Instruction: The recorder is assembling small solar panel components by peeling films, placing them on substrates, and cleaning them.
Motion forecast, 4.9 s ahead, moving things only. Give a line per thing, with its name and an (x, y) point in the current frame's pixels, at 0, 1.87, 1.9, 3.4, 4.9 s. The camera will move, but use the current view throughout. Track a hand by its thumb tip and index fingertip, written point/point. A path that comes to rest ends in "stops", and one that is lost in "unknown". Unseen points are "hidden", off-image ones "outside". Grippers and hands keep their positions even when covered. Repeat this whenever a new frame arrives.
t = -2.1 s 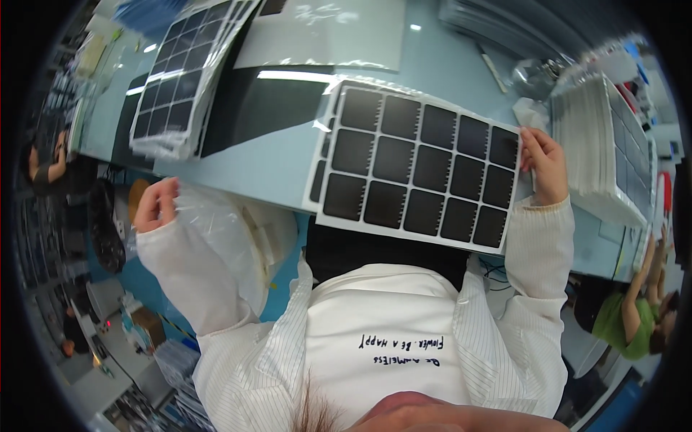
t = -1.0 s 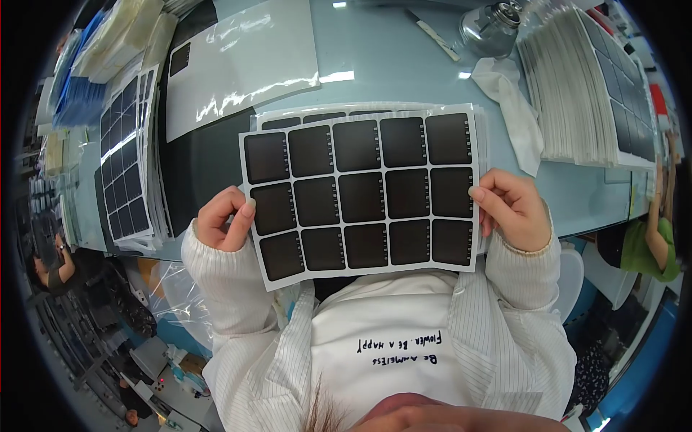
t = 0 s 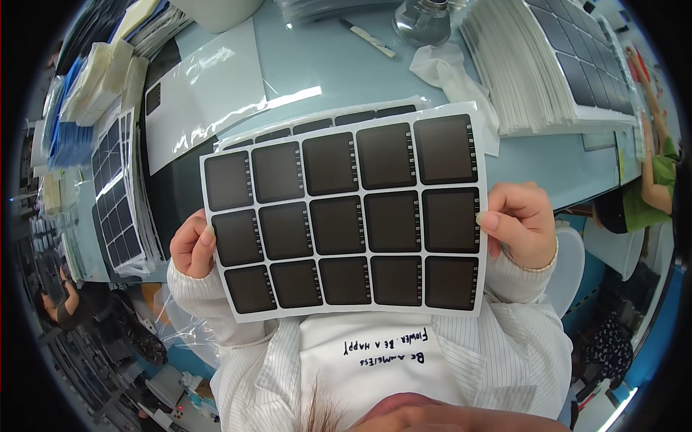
white sheet of black square panels: (337, 224) (377, 191) (378, 191) (348, 180) (348, 180)
white cleaning cloth: (452, 76) (452, 76) (452, 76) (437, 75) (471, 132)
left hand: (209, 232)/(213, 248) (217, 202)/(225, 222) (217, 203)/(226, 223) (244, 195)/(238, 210) (245, 195)/(240, 209)
right hand: (486, 214)/(489, 231) (538, 163)/(527, 181) (538, 163)/(528, 181) (457, 75)/(461, 67) (500, 111)/(485, 101)

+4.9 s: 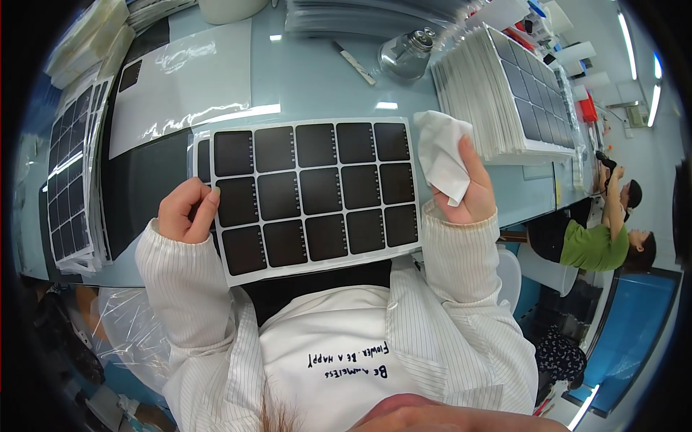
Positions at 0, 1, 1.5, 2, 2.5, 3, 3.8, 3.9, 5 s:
white sheet of black square panels: (320, 190) (319, 190) (318, 188) (306, 194) (313, 170) (313, 170) (313, 170) (313, 170) (317, 190)
white cleaning cloth: (443, 153) (439, 45) (436, 39) (279, 159) (252, 217) (243, 223) (231, 249) (241, 218) (435, 119)
left hand: (214, 194)/(206, 209) (216, 194)/(206, 210) (218, 193)/(207, 208) (195, 194)/(181, 172) (216, 199)/(200, 155) (214, 201)/(198, 154) (204, 196)/(188, 159) (201, 197)/(186, 160) (190, 194)/(190, 185)
right hand: (462, 140)/(448, 132) (445, 58)/(440, 40) (447, 56)/(439, 42) (339, 168)/(303, 157) (282, 224)/(263, 219) (272, 232)/(265, 225) (266, 256)/(268, 249) (272, 243)/(272, 233) (425, 180)/(422, 169)

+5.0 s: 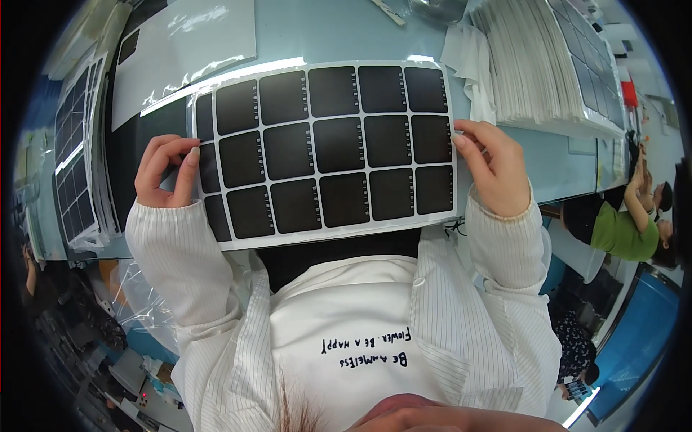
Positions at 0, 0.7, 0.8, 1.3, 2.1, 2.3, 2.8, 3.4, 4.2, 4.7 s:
white sheet of black square panels: (337, 145) (303, 153) (298, 154) (300, 149) (350, 109) (384, 67) (472, 35) (577, 48) (562, 51) (562, 50)
left hand: (195, 156)/(194, 146) (183, 168)/(183, 183) (183, 170)/(180, 188) (173, 193)/(166, 210) (134, 205)/(131, 219) (110, 191)/(107, 204) (100, 126)/(97, 146) outside (501, 77)/(469, 67) (417, 115)/(418, 70)
right hand: (465, 138)/(462, 126) (439, 148)/(433, 135) (434, 149)/(429, 135) (453, 138)/(453, 148) (568, 151)/(564, 156) (606, 144)/(599, 143) (640, 157)/(632, 154) (647, 103)/(639, 101) (624, 82)/(618, 85) (618, 77)/(613, 78)

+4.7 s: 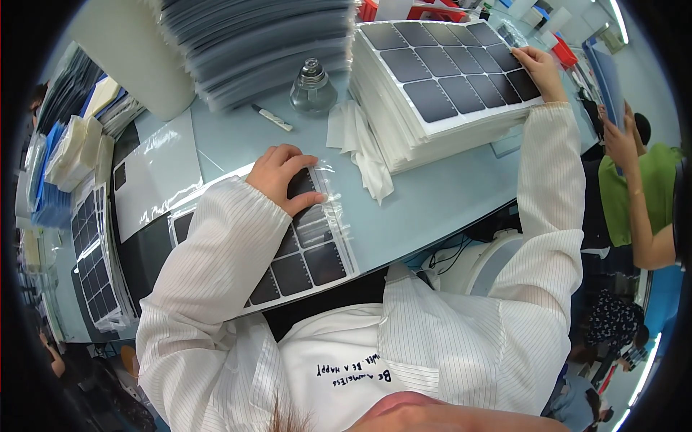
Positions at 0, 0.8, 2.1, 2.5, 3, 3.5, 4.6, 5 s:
white sheet of black square panels: (265, 246) (265, 246) (261, 242) (257, 235) (257, 236) (254, 245) (264, 249) (266, 244)
clear plastic film: (265, 246) (267, 242) (177, 334) (189, 382) (139, 353) stops
left hand: (318, 196)/(311, 160) (307, 174)/(303, 170) (136, 369)/(136, 370) (154, 421)/(159, 425) (124, 367)/(121, 367) (177, 265)/(176, 275) (172, 279)/(171, 290) (171, 273)/(171, 282)
right hand: (514, 51)/(512, 55) (546, 71)/(539, 69) (307, 153)/(317, 163) (310, 151)/(319, 162) (316, 157)/(322, 164) (330, 216)/(332, 215) (349, 188)/(352, 200) (355, 184)/(356, 195)

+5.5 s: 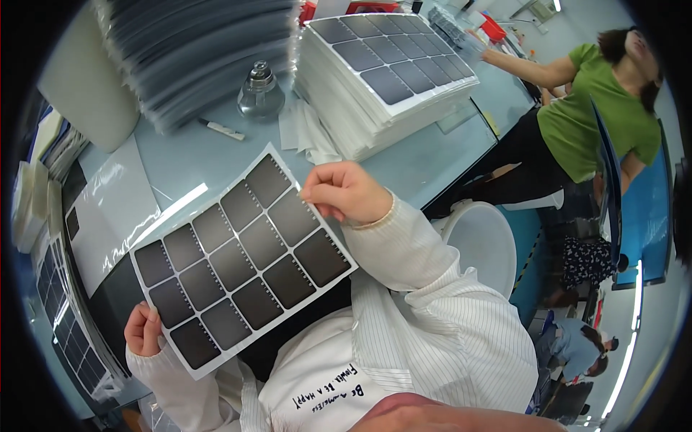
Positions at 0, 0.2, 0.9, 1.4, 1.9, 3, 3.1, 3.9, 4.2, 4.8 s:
white sheet of black square panels: (232, 264) (229, 263) (232, 259) (233, 259) (227, 254) (244, 149) (250, 144) (418, 52) (401, 52) (396, 48)
left hand: (152, 316)/(154, 331) (160, 311)/(162, 328) (148, 314)/(161, 336) (146, 316)/(161, 331) (141, 323)/(152, 339) (104, 272)/(106, 282) (108, 264)/(109, 276) (346, 53)/(333, 72) (333, 73)/(314, 96) (267, 221)/(248, 179)
right hand: (303, 194)/(306, 203) (298, 203)/(303, 211) (315, 173)/(320, 183) (312, 165)/(318, 178) (317, 165)/(323, 179) (440, 85)/(430, 84) (444, 84)/(434, 83) (446, 30)/(443, 37) (443, 33)/(440, 40) (451, 32)/(451, 40)

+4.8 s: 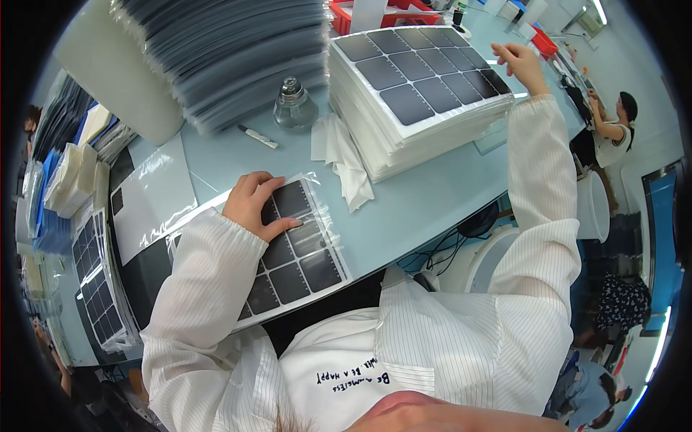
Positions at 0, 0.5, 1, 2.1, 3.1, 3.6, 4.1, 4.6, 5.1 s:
white sheet of black square panels: (259, 262) (259, 262) (259, 262) (251, 255) (247, 258) (252, 265) (258, 286) (260, 284) (259, 279)
clear plastic film: (259, 262) (259, 262) (264, 248) (199, 391) (154, 389) stops
left hand: (293, 223)/(280, 182) (287, 204)/(279, 187) (273, 192)/(272, 191) (156, 419)/(162, 415) (168, 309)/(167, 312) (180, 288)/(179, 298) (172, 312)/(173, 323) (169, 312)/(173, 323) (162, 310)/(168, 321)
right hand: (493, 45)/(495, 54) (382, 179)/(383, 171) (297, 167)/(304, 176) (302, 166)/(311, 178) (318, 208)/(321, 212) (315, 230)/(322, 235) (324, 238)/(336, 247) (334, 223)/(345, 237) (340, 217)/(352, 231)

